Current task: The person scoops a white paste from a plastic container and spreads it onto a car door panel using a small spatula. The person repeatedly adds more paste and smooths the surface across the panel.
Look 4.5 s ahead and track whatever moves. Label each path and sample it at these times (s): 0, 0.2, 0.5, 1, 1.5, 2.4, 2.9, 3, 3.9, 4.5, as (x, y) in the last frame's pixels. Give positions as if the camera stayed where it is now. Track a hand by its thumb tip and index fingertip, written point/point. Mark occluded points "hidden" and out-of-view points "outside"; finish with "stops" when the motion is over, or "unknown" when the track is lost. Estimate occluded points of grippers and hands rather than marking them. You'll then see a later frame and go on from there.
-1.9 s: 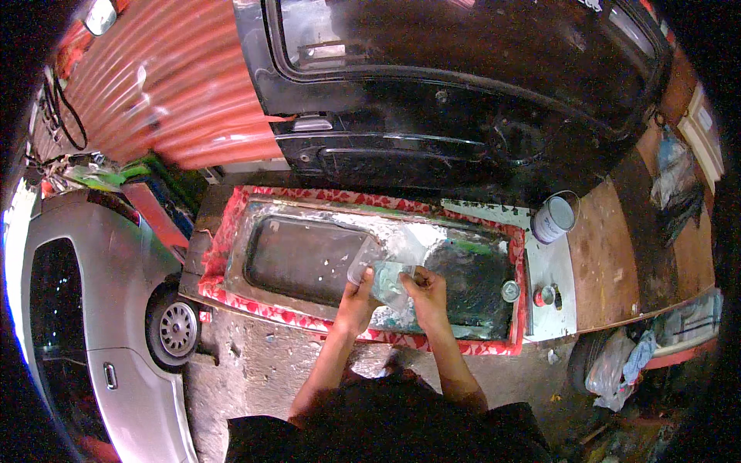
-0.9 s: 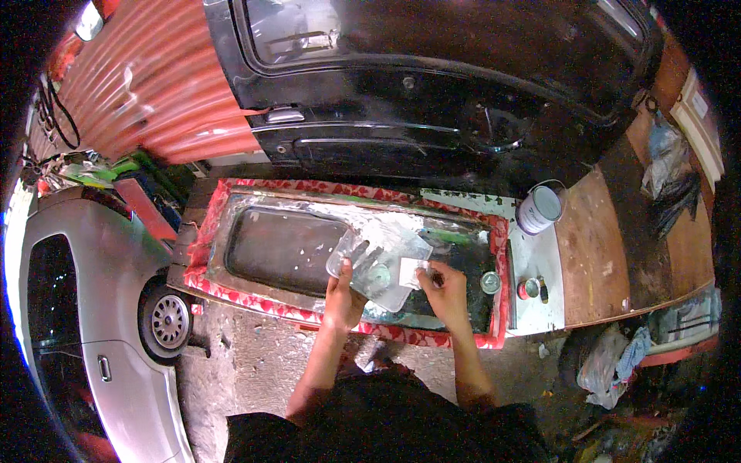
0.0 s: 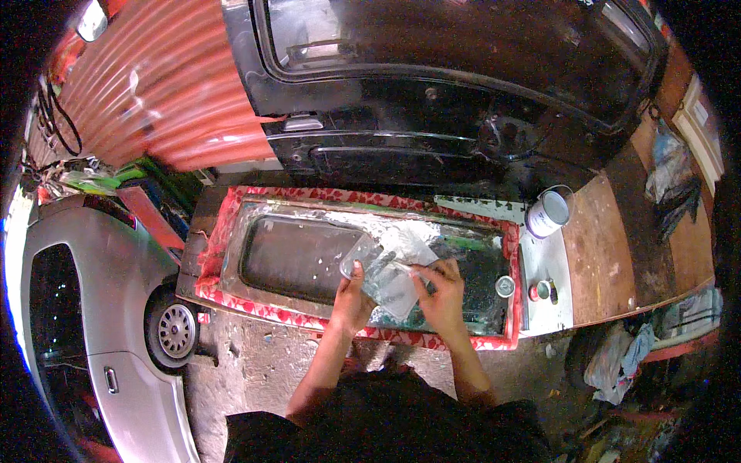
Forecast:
clear plastic container: (390, 272) (380, 262) (374, 257) (372, 255) (375, 254) (364, 257) (368, 262) (370, 263) (369, 261) (362, 259)
small white spatula: (405, 267) (390, 285) (401, 273) (382, 279) (389, 260) (386, 276) (398, 243) (404, 236) (403, 278) (454, 216)
left hand: (357, 262)/(375, 257) (350, 256)/(368, 249) (341, 245)/(359, 241) (334, 236)/(357, 233) (340, 238)/(360, 234) (327, 239)/(346, 231) (331, 246)/(354, 239) (333, 247)/(356, 240) (332, 248)/(354, 242) (318, 248)/(341, 241)
right hand: (413, 280)/(415, 273) (391, 297)/(387, 288) (407, 278)/(398, 269) (393, 292)/(377, 281) (398, 274)/(386, 261) (398, 295)/(382, 280) (406, 248)/(414, 233) (409, 243)/(419, 228) (398, 284)/(403, 273) (449, 228)/(456, 210)

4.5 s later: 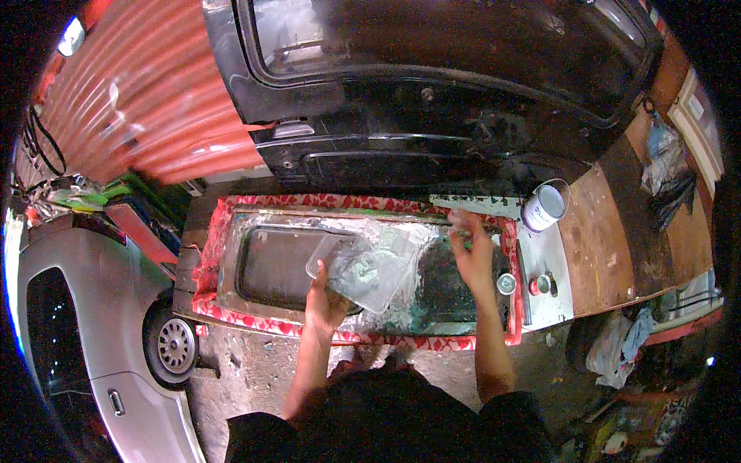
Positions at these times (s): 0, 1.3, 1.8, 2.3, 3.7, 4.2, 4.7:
clear plastic container: (364, 269) (360, 277) (349, 275) (345, 277) (345, 259) stops
small white spatula: (456, 220) (384, 286) (377, 292) (386, 299) (376, 286) (385, 274) (382, 272)
left hand: (318, 260)/(340, 251) (315, 265)/(341, 252) (297, 267)/(321, 248) (293, 270)/(319, 253) (310, 248)/(318, 236) (316, 248)/(323, 237) (317, 247)/(323, 239)
right hand: (451, 233)/(458, 214) (393, 297)/(385, 287) (395, 311)/(377, 302) (406, 313)/(392, 308) (387, 281)/(387, 272) (395, 272)/(394, 264) (391, 271)/(391, 265)

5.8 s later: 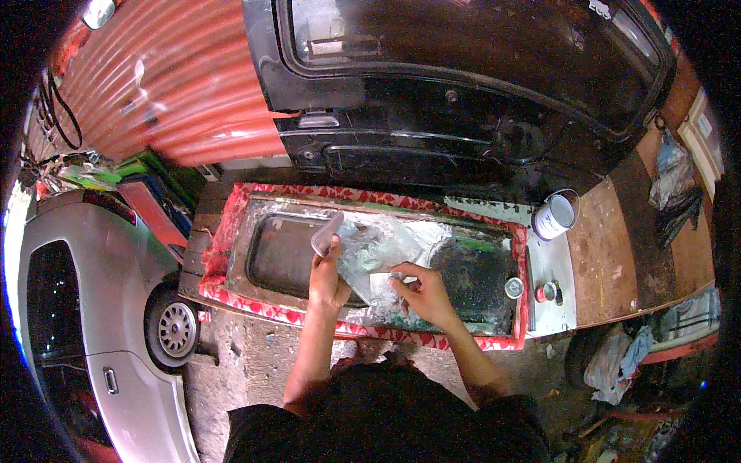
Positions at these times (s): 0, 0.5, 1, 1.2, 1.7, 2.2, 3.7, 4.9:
clear plastic container: (367, 256) (372, 254) (371, 266) (378, 274) (374, 274) (368, 265) (372, 267) (368, 251)
small white spatula: (383, 285) (387, 261) (398, 256) (387, 251) (381, 269) (387, 281) (414, 246) (378, 280)
left hand: (336, 238)/(345, 229) (339, 243)/(347, 232) (341, 244)/(351, 235) (355, 247)/(364, 237) (349, 246)/(360, 238) (332, 245)/(345, 238) (332, 247)/(353, 230) (322, 240)/(344, 221)
right hand: (391, 282)/(390, 277) (392, 277)/(387, 263) (409, 264)/(409, 255) (395, 255)/(394, 244) (388, 272)/(379, 263) (395, 280)/(392, 273) (415, 249)/(417, 243) (389, 281)/(387, 270)

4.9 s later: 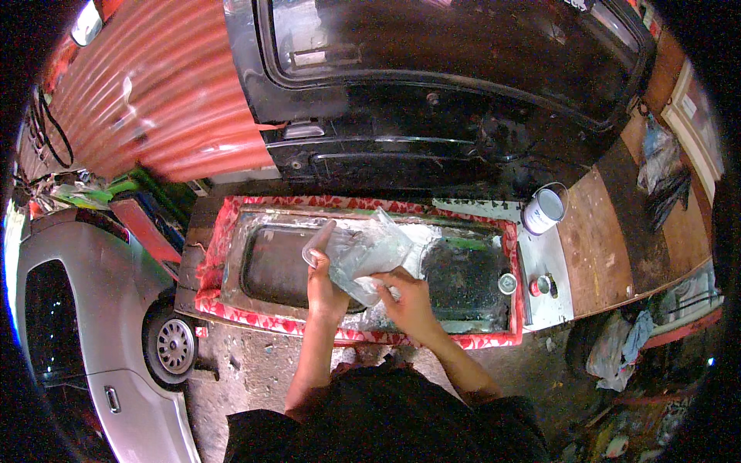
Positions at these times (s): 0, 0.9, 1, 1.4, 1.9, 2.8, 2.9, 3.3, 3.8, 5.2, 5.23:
small white spatula: (370, 282) (362, 277) (354, 281) (388, 255) (369, 277) (371, 269) (367, 280) (399, 256) (396, 266) (390, 284) (393, 281)
left hand: (314, 246)/(334, 227) (307, 245)/(324, 223) (306, 244)/(324, 224) (309, 245)/(325, 226) (312, 241)/(328, 229) (320, 245)/(338, 233) (321, 246)/(339, 233) (318, 245)/(333, 231) (331, 245)/(341, 225) (321, 251)/(346, 239) (321, 251)/(347, 240)
right hand: (382, 283)/(379, 273) (366, 282)/(363, 273) (363, 286)/(362, 277) (392, 258)/(395, 252) (372, 282)/(374, 272) (376, 285)/(368, 274) (374, 291)/(368, 281) (403, 260)/(408, 252) (391, 266)/(399, 266) (397, 293)/(397, 284) (401, 288)/(402, 279)

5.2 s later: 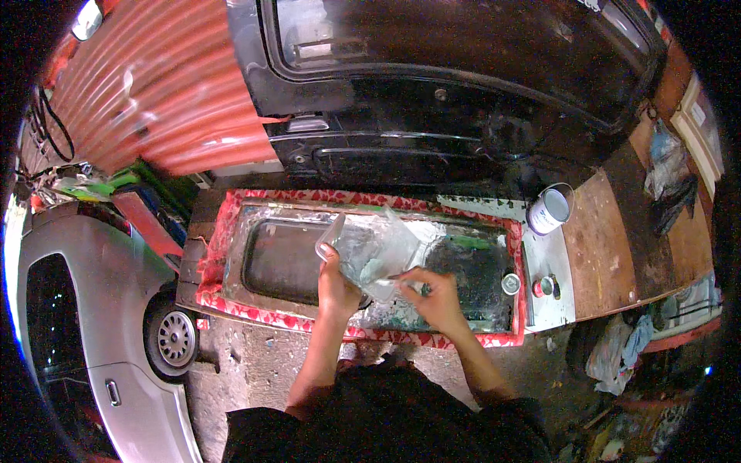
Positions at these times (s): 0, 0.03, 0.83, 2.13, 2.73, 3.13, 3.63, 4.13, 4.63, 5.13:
clear plastic container: (368, 252) (369, 254) (378, 245) (349, 261) (351, 272) (343, 271) (368, 259) (371, 240) (349, 249) (344, 274)
small white spatula: (393, 279) (396, 277) (394, 261) (428, 250) (402, 247) (397, 272) (389, 255) (380, 278) (419, 276) (402, 258)
left hand: (324, 245)/(349, 232) (324, 244)/(350, 233) (346, 239)/(363, 215) (314, 261)/(325, 248) (320, 277)/(324, 263) (309, 274)/(318, 260) (335, 258)/(352, 249) (328, 242)/(343, 222) (313, 254)/(322, 245) (309, 285)/(316, 269)
right hand: (399, 289)/(400, 280) (404, 283)/(405, 274) (392, 261)/(404, 267) (428, 247)/(436, 251) (402, 250)/(406, 246) (401, 279)/(400, 271) (394, 270)/(393, 261) (392, 295)/(380, 284) (424, 280)/(426, 271) (409, 268)/(406, 258)

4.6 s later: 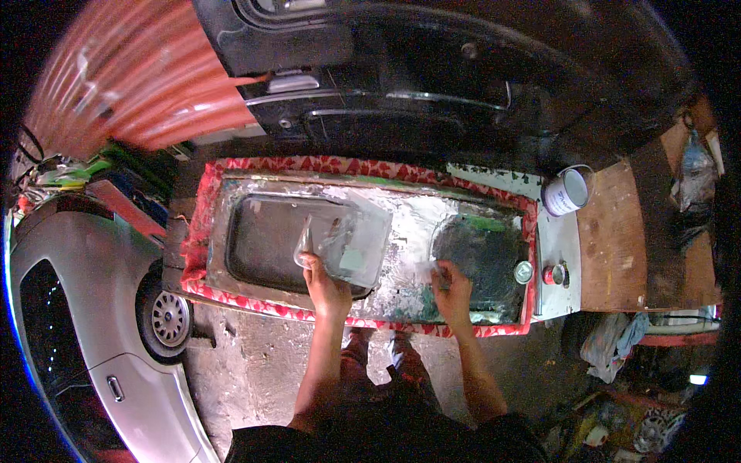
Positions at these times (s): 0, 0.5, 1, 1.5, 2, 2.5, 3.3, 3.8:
clear plastic container: (346, 242) (340, 266) (335, 274) (338, 284) (337, 274) (337, 273) (338, 266) (343, 263)
small white spatula: (427, 271) (407, 244) (400, 261) (413, 237) (400, 266) (405, 245) (398, 252) (423, 241)
left hand: (303, 252)/(315, 236) (300, 281)/(308, 258) (297, 291)/(303, 271) (304, 305)/(304, 286) (301, 293)/(310, 275) (300, 289)/(306, 272) (298, 279)/(310, 263) (319, 279)/(320, 262)
right hand: (433, 276)/(436, 266) (415, 255)/(412, 244) (403, 277)/(398, 262) (417, 248)/(414, 238) (407, 278)/(397, 268) (411, 262)/(403, 251) (401, 266)/(395, 252) (420, 254)/(420, 244)

